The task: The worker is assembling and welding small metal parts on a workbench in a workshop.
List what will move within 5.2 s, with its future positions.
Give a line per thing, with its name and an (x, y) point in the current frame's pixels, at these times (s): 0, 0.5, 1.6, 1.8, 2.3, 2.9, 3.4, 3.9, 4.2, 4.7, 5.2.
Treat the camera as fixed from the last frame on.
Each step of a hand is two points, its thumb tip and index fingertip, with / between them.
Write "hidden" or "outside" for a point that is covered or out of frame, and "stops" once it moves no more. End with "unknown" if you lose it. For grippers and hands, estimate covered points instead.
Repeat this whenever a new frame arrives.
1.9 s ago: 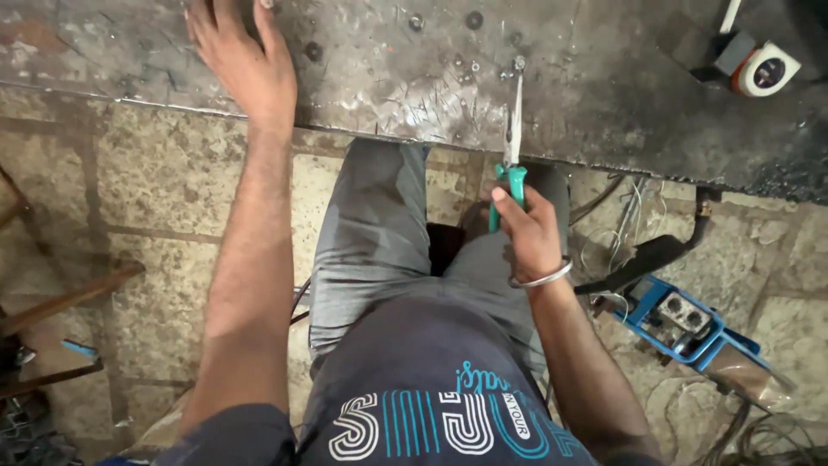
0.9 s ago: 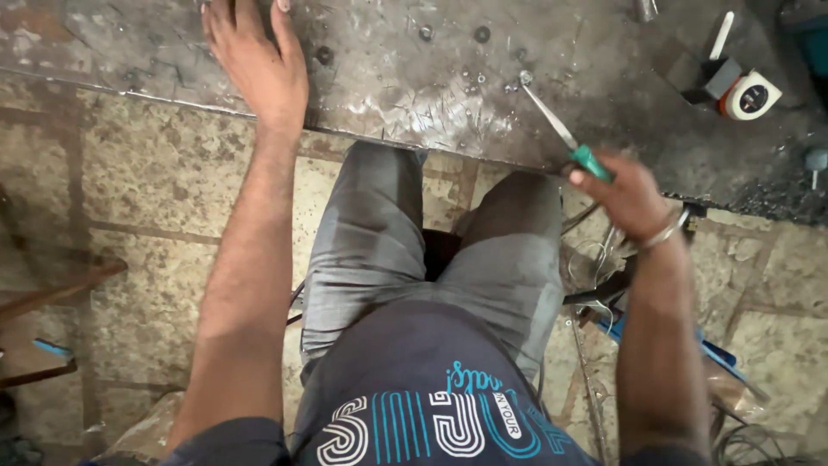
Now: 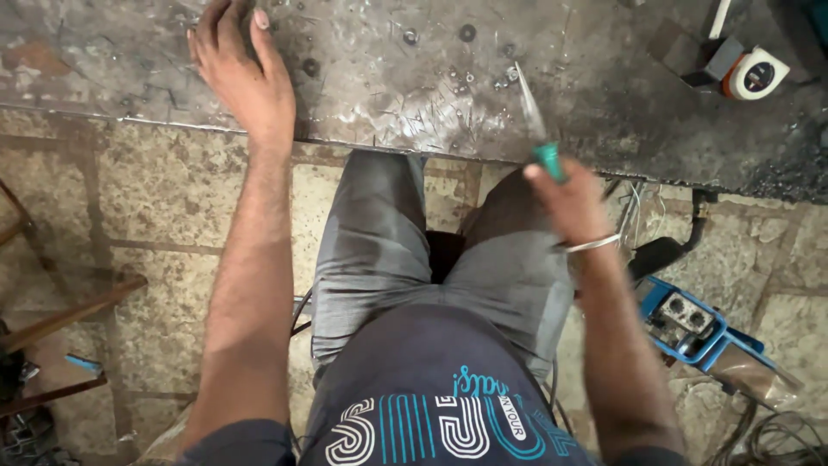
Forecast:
long-nose pliers with teal handles: (543, 145) (596, 98) (554, 106) (560, 103) (484, 130) (563, 112) (576, 152) (656, 74) stops
black MIG welding torch: (657, 255) (657, 255) (657, 255) (657, 255) (657, 255) (657, 255) (657, 255) (657, 255) (619, 262) (521, 285) (135, 168)
left hand: (259, 15)/(243, 0) (255, 11)/outside (255, 9)/outside (255, 10)/outside (258, 8)/outside (256, 6)/outside (251, 9)/outside (261, 84)/(245, 55) (481, 187)/(473, 156) (519, 198)/(504, 163) (524, 205)/(496, 156)
right hand: (532, 169)/(537, 176) (580, 133)/(586, 133) (558, 138)/(564, 140) (567, 136)/(560, 132) (464, 150)/(458, 151) (572, 142)/(578, 147) (572, 189)/(566, 174) (668, 207)/(724, 214) (619, 261)/(619, 257) (673, 305)/(642, 273) (554, 221)/(551, 213)

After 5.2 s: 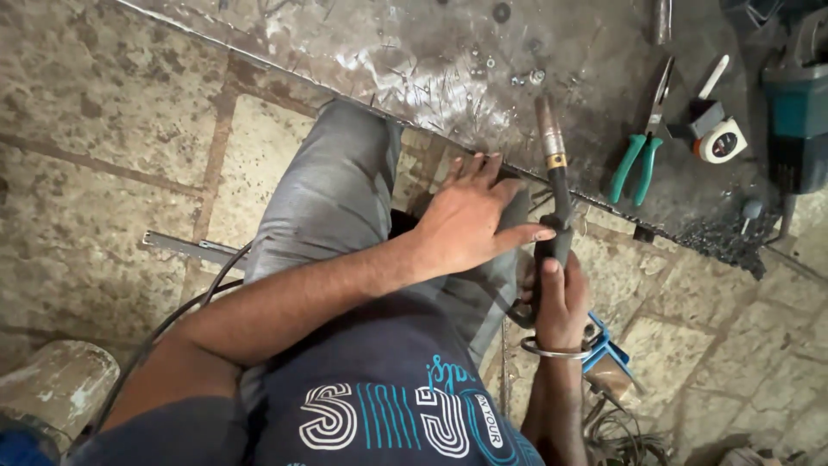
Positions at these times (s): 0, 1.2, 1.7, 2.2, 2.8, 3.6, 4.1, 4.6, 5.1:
long-nose pliers with teal handles: (648, 135) (648, 135) (648, 135) (648, 135) (648, 135) (648, 135) (665, 154) (540, 209) (526, 178)
black MIG welding torch: (555, 239) (556, 227) (557, 232) (584, 239) (604, 322) (602, 303) (649, 289) stops
left hand: (542, 240)/(514, 180) (547, 227)/(516, 189) (548, 228)/(517, 185) (549, 230)/(520, 180) (537, 242)/(520, 206) (465, 207)/(453, 177) outside outside outside
right hand: (554, 259)/(543, 246) (555, 244)/(543, 235) (559, 244)/(543, 229) (576, 254)/(568, 229) (587, 330)/(560, 328) (602, 301)/(576, 298) (649, 194)/(679, 199) (541, 231)/(525, 230) (520, 200)/(507, 209)

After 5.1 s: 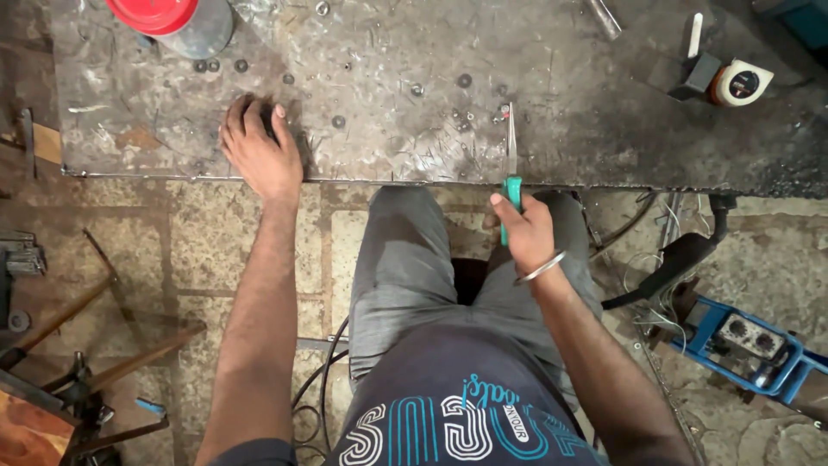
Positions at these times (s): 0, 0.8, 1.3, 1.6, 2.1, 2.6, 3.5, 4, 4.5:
long-nose pliers with teal handles: (512, 177) (523, 176) (520, 132) (521, 125) (520, 164) (514, 154) (525, 146) (529, 154) (525, 135)
left hand: (278, 110)/(260, 99) (277, 102)/(260, 93) (276, 97)/(259, 88) (275, 98)/(258, 90) (274, 93)/(258, 85) (275, 94)/(258, 85) (280, 91)/(264, 81) stops
right hand: (499, 198)/(495, 210) (513, 197)/(509, 208) (509, 159)/(510, 173) (515, 151)/(518, 166) (510, 185)/(505, 198) (500, 177)/(507, 195) (515, 165)/(516, 182) (519, 175)/(513, 181) (510, 158)/(509, 171)

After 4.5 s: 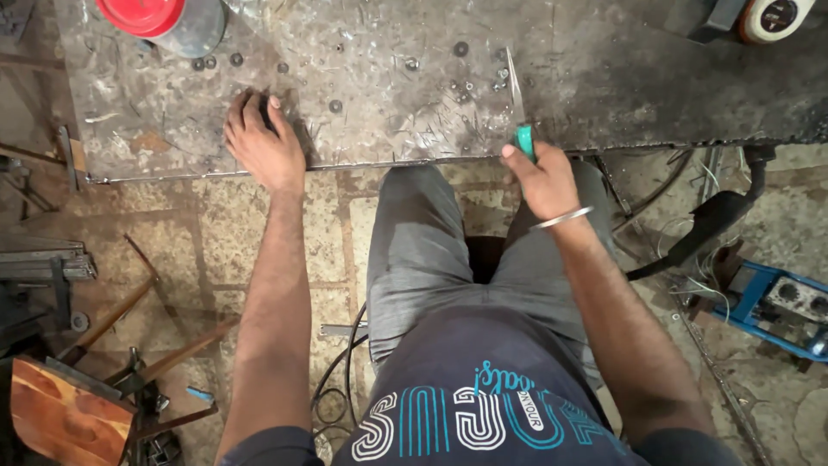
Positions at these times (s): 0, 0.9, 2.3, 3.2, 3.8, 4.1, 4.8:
long-nose pliers with teal handles: (523, 124) (523, 129) (524, 114) (516, 146) (527, 172) (518, 171) (494, 20)
small steel nut assembly: (503, 73) (503, 73) (503, 73) (503, 73) (503, 73) (505, 98) outside
left hand: (272, 101)/(256, 94) (272, 98)/(258, 92) (266, 98)/(250, 90) (259, 108)/(250, 110) (265, 117)/(244, 104) (265, 116)/(244, 104) (270, 128)/(256, 124)
right hand: (507, 149)/(508, 163) (508, 152)/(504, 165) (518, 142)/(526, 158) (513, 163)/(510, 166) (531, 185)/(525, 180) (523, 186)/(514, 185) (509, 36)/(525, 46)

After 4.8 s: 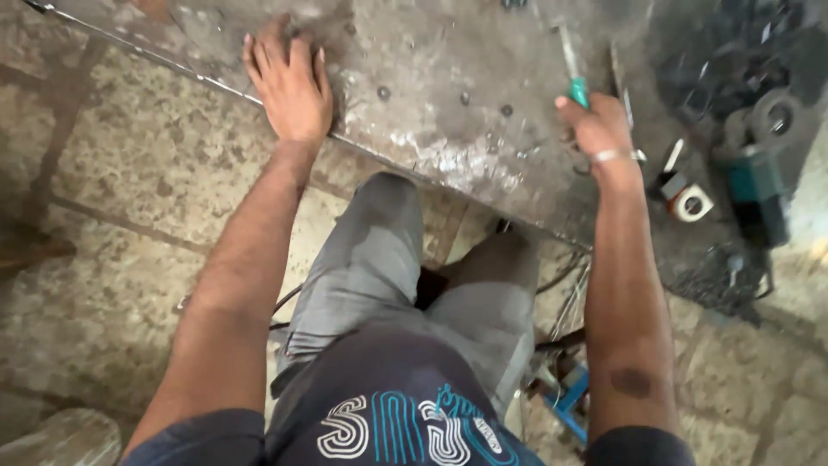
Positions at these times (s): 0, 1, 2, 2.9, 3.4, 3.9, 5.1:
long-nose pliers with teal handles: (576, 80) (602, 171) stops
small shiny hex nut: hidden outside hidden (408, 226) (358, 144) (339, 133) (540, 145)
left hand: (319, 53)/(306, 41) (317, 61)/(300, 43) (316, 108)/(297, 90) (408, 238)/(406, 212) (374, 158)/(363, 137) (354, 141)/(341, 119) (537, 157)/(528, 137)
right hand: (563, 99)/(567, 113) (579, 215)/(602, 206) (386, 30)/(387, 20) (428, 215)/(426, 206) (443, 150)/(452, 136) (377, 89)/(385, 73) (540, 284)/(547, 268)

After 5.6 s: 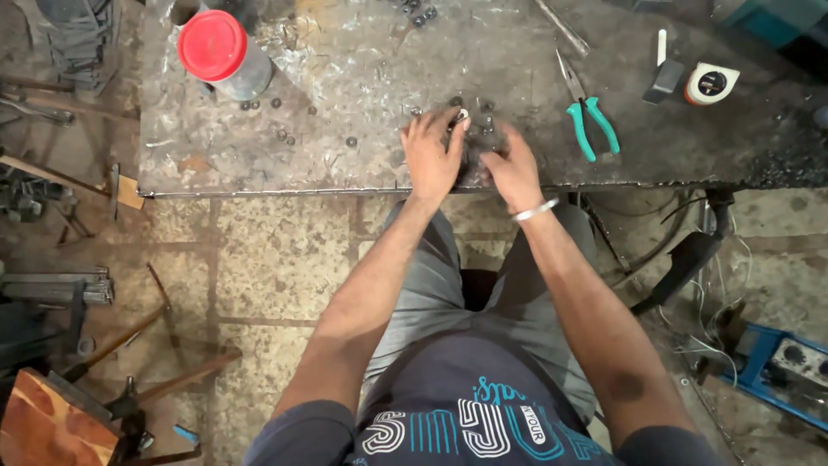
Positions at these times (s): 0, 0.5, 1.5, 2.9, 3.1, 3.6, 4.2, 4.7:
small shiny hex nut: (463, 114) (479, 126) (469, 133) (464, 138) (464, 138) (468, 137) stops
left hand: (466, 125)/(457, 109) (485, 133)/(473, 120) (472, 141)/(464, 124) stops
right hand: (483, 160)/(493, 124) (509, 267)/(514, 243) (492, 220)/(489, 213) (476, 135)/(480, 125) (472, 134)/(476, 126) (474, 134)/(480, 130) (475, 130)/(481, 122) (476, 127)/(489, 120)

